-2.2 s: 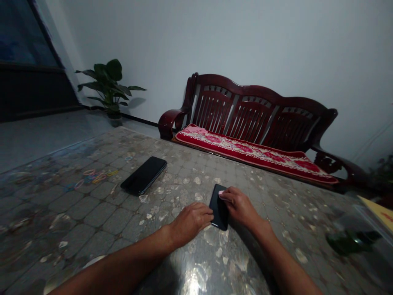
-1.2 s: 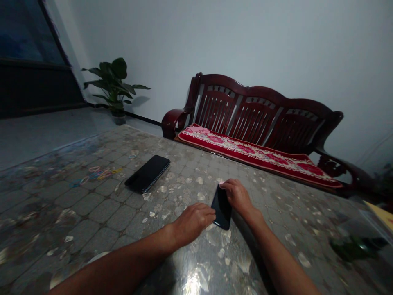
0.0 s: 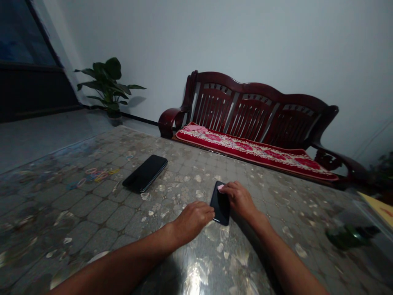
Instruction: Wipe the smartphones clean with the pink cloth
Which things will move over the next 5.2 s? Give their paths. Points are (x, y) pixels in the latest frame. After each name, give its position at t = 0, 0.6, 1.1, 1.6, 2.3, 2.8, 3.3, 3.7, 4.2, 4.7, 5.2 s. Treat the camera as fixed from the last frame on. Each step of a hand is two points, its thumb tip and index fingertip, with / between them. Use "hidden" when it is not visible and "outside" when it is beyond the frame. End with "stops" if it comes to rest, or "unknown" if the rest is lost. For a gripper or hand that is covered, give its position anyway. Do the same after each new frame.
black smartphone with purple edge: (220, 204) (220, 204) (221, 204) (222, 204) (221, 204) (221, 204) (221, 203) (222, 204) (219, 205) (218, 204) (210, 200)
small pink cloth: (221, 188) (228, 189) (228, 195) (227, 197) (219, 193) (218, 200) (225, 203) (228, 197) (227, 204) (228, 202) (231, 204)
left hand: (212, 217)/(213, 220) (211, 217)/(213, 218) (212, 218)/(214, 219) (212, 218)/(214, 218) (212, 218)/(214, 218) (212, 217)/(213, 219) (212, 219)/(214, 219) (212, 221)/(217, 205) (205, 201)/(231, 189) (207, 196)/(229, 189) (192, 195)/(206, 180)
right hand: (228, 194)/(218, 194) (235, 195)/(224, 193) (236, 201)/(225, 200) (235, 203)/(225, 202) (227, 197)/(218, 197) (226, 204)/(217, 205) (235, 209)/(224, 208) (236, 205)/(227, 203) (237, 211)/(228, 210) (238, 210)/(228, 209) (240, 210)/(230, 208)

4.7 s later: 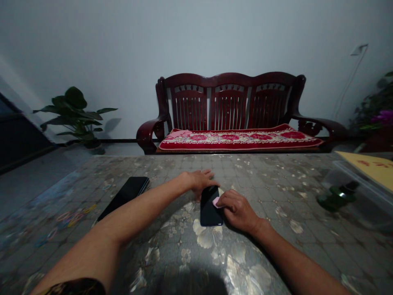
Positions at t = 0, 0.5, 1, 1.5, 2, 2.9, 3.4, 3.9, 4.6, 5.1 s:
black smartphone with purple edge: (211, 206) (201, 204) (202, 199) (203, 199) (203, 200) (204, 198) stops
small pink cloth: (216, 202) (218, 203) (218, 194) (218, 193) (219, 194) (220, 194) (219, 192) (220, 189) (220, 188) (214, 188)
left hand: (198, 201)/(218, 187) (182, 205)/(194, 185) (189, 210)/(187, 191) (187, 212)/(187, 190) (188, 212)/(188, 190) (191, 210)/(190, 190) (193, 210)/(191, 191) stops
right hand: (227, 207)/(217, 209) (229, 206)/(218, 208) (227, 200)/(217, 201) (227, 199)/(216, 197) (227, 202)/(217, 201) (225, 200)/(217, 199) (225, 198)/(215, 196) (225, 197)/(215, 195) (226, 193)/(217, 192) (218, 192)/(212, 193)

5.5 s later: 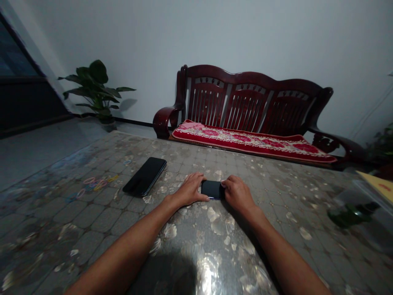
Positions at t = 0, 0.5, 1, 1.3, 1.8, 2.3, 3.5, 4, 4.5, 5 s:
small pink cloth: (223, 183) (219, 183) (218, 183) (210, 188) (213, 190) (218, 190) (228, 196) (224, 196) (223, 193) (232, 195)
right hand: (227, 187)/(220, 187) (223, 187)/(216, 186) (223, 187)/(214, 185) (218, 191)/(209, 190) (220, 194)/(211, 193) (225, 195)/(217, 196) (233, 201)/(227, 200) (229, 202)/(223, 201) (228, 199)/(221, 197) (237, 201)/(230, 199)

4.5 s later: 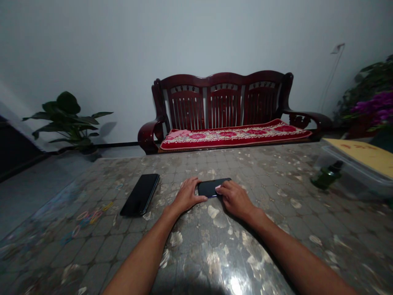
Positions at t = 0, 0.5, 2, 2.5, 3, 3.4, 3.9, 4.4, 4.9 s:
small pink cloth: (219, 189) (227, 188) (228, 185) (222, 187) (213, 190) (218, 186) (218, 185) (210, 190) (222, 182)
right hand: (224, 193)/(217, 193) (233, 193)/(226, 192) (233, 190)/(226, 189) (227, 192)/(220, 191) (218, 196)/(213, 194) (223, 191)/(217, 189) (223, 191)/(217, 189) (214, 196)/(208, 192) (228, 184)/(220, 185)

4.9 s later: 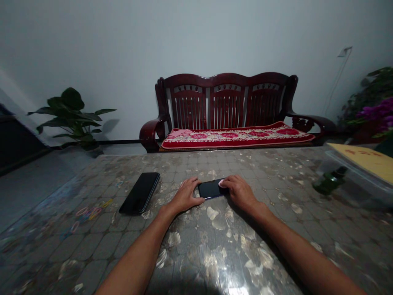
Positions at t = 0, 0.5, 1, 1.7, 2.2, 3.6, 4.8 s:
right hand: (228, 186)/(220, 186) (226, 182)/(224, 175) (221, 187)/(219, 185) (221, 187)/(216, 188) (222, 184)/(219, 184) (224, 184)/(219, 184) (222, 185)/(216, 186)

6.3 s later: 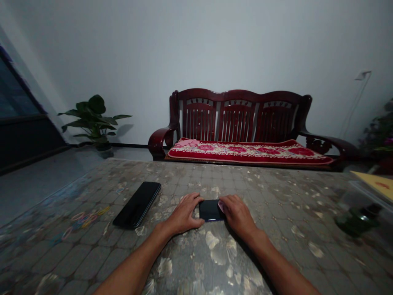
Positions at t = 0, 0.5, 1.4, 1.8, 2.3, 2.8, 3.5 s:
small pink cloth: (221, 206) (220, 205) (221, 206) (228, 202) (229, 201) (236, 201) (238, 203)
right hand: (224, 205)/(217, 201) (224, 204)/(217, 202) (226, 205)/(218, 202) (230, 202)/(223, 200) (232, 203)/(224, 200) (238, 202)/(232, 197) (240, 205)/(237, 195)

